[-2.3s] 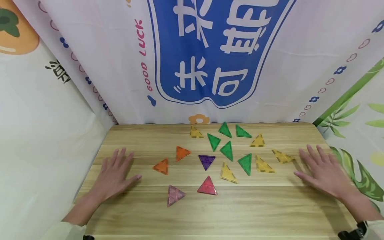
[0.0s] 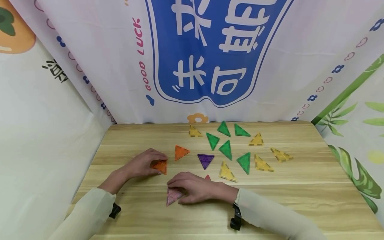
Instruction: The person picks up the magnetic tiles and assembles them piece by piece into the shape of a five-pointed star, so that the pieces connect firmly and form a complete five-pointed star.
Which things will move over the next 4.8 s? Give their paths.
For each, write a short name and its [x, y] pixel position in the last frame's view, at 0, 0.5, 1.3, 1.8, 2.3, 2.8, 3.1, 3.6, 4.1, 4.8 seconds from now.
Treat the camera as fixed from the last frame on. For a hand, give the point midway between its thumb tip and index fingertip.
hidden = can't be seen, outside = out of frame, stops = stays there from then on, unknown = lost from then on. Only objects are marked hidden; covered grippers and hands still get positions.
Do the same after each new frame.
orange triangle magnetic tile: [161, 166] [161, 166] [162, 170] [163, 170] [164, 170] [162, 169] [161, 167] [160, 166] [161, 164] [166, 158]
pink triangle magnetic tile: [173, 195] [177, 187] [177, 173] [173, 172] [174, 172] [171, 171] [169, 170] [166, 169] stops
orange triangle magnetic tile: [181, 152] [181, 152] [181, 152] [181, 152] [180, 152] [180, 153] [180, 152] [179, 155] [179, 164] [174, 172]
left hand: [159, 165] [159, 166] [161, 169] [163, 170] [166, 171] [163, 170] [161, 169] [158, 167] [158, 166] [160, 162]
right hand: [168, 193] [171, 185] [171, 170] [170, 169] [177, 158] [172, 155] [171, 155] [172, 157] [172, 166] [172, 171]

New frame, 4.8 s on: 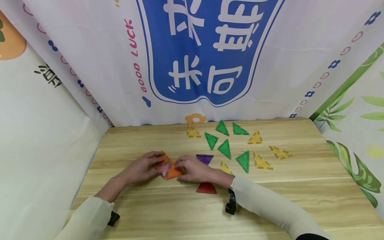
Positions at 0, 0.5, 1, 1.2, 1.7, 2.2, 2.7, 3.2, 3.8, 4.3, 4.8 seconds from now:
orange triangle magnetic tile: [164, 159] [165, 158] [169, 156] [170, 156] [174, 156] [177, 156] stops
pink triangle magnetic tile: [165, 169] [165, 167] [167, 165] [168, 166] [170, 166] stops
purple triangle magnetic tile: [205, 159] [202, 161] [205, 160] [204, 160] [202, 158] [190, 155] stops
red triangle magnetic tile: [206, 188] [206, 188] [206, 188] [206, 188] [206, 188] [206, 188] [206, 188] [206, 188] [206, 186] [206, 186] [199, 176]
left hand: [158, 164] [163, 166] [164, 165] [165, 165] [167, 165] stops
right hand: [171, 172] [188, 164] [196, 164] [196, 164] [193, 161] [181, 157] [179, 157] [190, 168] [203, 185] [202, 185] [194, 174]

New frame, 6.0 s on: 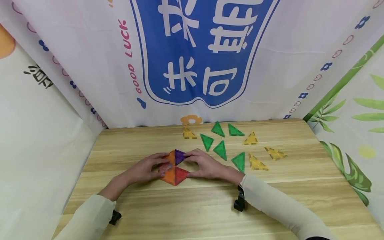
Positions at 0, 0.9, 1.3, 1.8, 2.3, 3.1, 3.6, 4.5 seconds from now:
orange triangle magnetic tile: [171, 159] [148, 160] [148, 160] hidden hidden hidden hidden hidden
pink triangle magnetic tile: [166, 167] [142, 170] [141, 170] hidden hidden hidden hidden hidden
orange triangle magnetic tile: [170, 177] [145, 179] [143, 180] stops
purple triangle magnetic tile: [179, 157] [156, 159] stops
red triangle magnetic tile: [181, 175] [155, 178] stops
yellow triangle magnetic tile: [188, 134] [188, 134] [188, 134] [188, 134] [188, 134] [188, 135] [188, 136] [180, 152]
yellow triangle magnetic tile: [219, 172] [219, 172] [219, 172] [219, 172] [218, 172] [215, 173] [214, 172] [200, 167]
left hand: [162, 168] [138, 170] [141, 165] [159, 151] [175, 141] [182, 134] [183, 134] [175, 149]
right hand: [180, 168] [156, 171] [161, 170] [190, 172] [209, 174] [208, 174] [208, 174] [195, 168]

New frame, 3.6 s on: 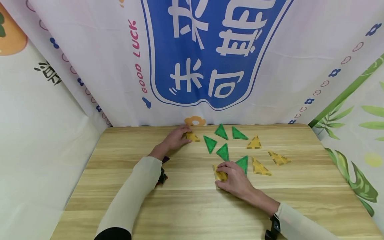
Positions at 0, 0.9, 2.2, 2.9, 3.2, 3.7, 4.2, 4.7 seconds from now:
yellow triangle magnetic tile: [192, 137] [183, 153] [183, 161] [182, 158] [183, 155] stops
yellow triangle magnetic tile: [220, 175] [205, 169] [191, 164] [188, 160] stops
left hand: [186, 135] [178, 150] [179, 158] [177, 156] [185, 150] [199, 144] [205, 146] [206, 146]
right hand: [211, 176] [198, 170] [192, 164] [188, 160] [201, 160] [231, 162] [248, 168] [250, 170]

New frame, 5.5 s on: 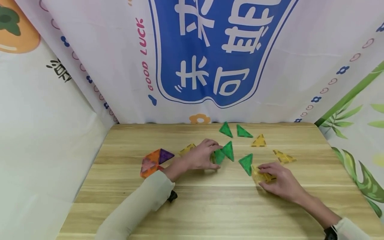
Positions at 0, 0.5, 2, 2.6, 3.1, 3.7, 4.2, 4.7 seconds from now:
green triangle magnetic tile: [218, 157] [222, 176] [239, 187] stops
yellow triangle magnetic tile: [260, 176] [252, 196] [240, 203] stops
green triangle magnetic tile: [229, 151] [229, 151] [229, 151] [229, 151] [229, 152] [228, 154] [227, 159] [231, 164]
green triangle magnetic tile: [247, 163] [247, 163] [247, 163] [247, 163] [246, 164] [248, 164] [254, 165] [256, 168]
left hand: [216, 157] [220, 178] [227, 188] [226, 170] [226, 154] [226, 153] [225, 158] [228, 163]
right hand: [254, 178] [246, 199] [236, 208] [244, 184] [244, 165] [240, 166] [245, 164] [250, 163]

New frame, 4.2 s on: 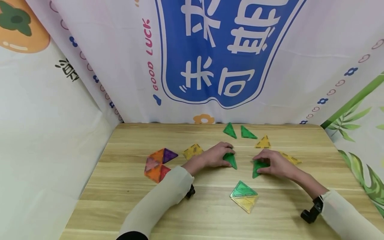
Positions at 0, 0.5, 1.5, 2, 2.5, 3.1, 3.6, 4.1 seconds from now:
green triangle magnetic tile: [230, 159] [234, 165] [239, 170] stops
green triangle magnetic tile: [259, 166] [260, 169] [248, 166] stops
green triangle magnetic tile: [230, 131] [230, 131] [230, 131] [231, 131] [231, 131] [231, 131] [225, 131] [213, 135]
yellow triangle magnetic tile: [263, 143] [263, 143] [263, 143] [263, 143] [264, 144] [262, 145] [256, 146] [236, 145]
left hand: [228, 159] [232, 164] [234, 158] [228, 134] [228, 132] [227, 132] [222, 132] [210, 136]
right hand: [249, 165] [254, 164] [248, 163] [256, 151] [257, 145] [257, 145] [251, 145] [230, 144]

